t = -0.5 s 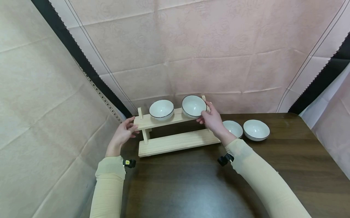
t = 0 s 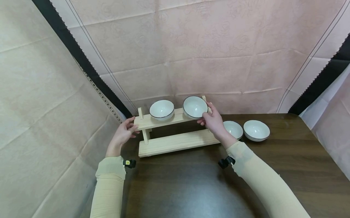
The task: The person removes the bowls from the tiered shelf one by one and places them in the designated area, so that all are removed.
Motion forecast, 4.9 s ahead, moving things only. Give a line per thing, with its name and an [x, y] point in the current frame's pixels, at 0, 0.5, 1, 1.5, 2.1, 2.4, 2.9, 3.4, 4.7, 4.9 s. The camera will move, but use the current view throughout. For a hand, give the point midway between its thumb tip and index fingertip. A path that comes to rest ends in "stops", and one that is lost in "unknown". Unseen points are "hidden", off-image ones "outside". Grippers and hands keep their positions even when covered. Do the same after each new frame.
white bowl with dark rim: [195, 108] [205, 106] [224, 109] [240, 119] [259, 124] [271, 125] [282, 125] [284, 126] [284, 132] [284, 132]
right hand: [204, 108] [214, 107] [233, 111] [249, 120] [268, 123] [281, 124] [293, 125] [298, 128] [296, 134] [296, 133]

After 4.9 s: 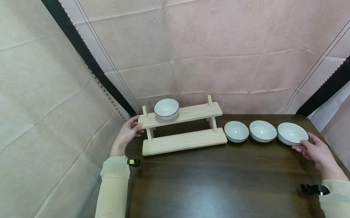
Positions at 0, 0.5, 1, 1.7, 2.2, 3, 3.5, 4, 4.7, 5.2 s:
right hand: [305, 136] [304, 135] [305, 135] [314, 133] [293, 122] [245, 112] [206, 111] [183, 106] [174, 107] [174, 106]

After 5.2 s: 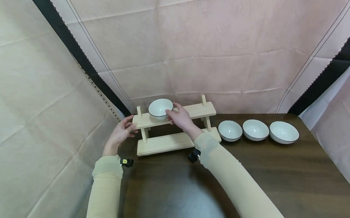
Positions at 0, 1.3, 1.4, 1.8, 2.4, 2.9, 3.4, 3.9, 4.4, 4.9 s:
white bowl with dark rim: [161, 109] [162, 109] [162, 109] [169, 110] [173, 109] [191, 112] [214, 122] [232, 126] [251, 125] [273, 123]
right hand: [169, 106] [171, 108] [172, 109] [176, 112] [181, 111] [199, 113] [222, 121] [240, 123] [260, 125] [281, 124]

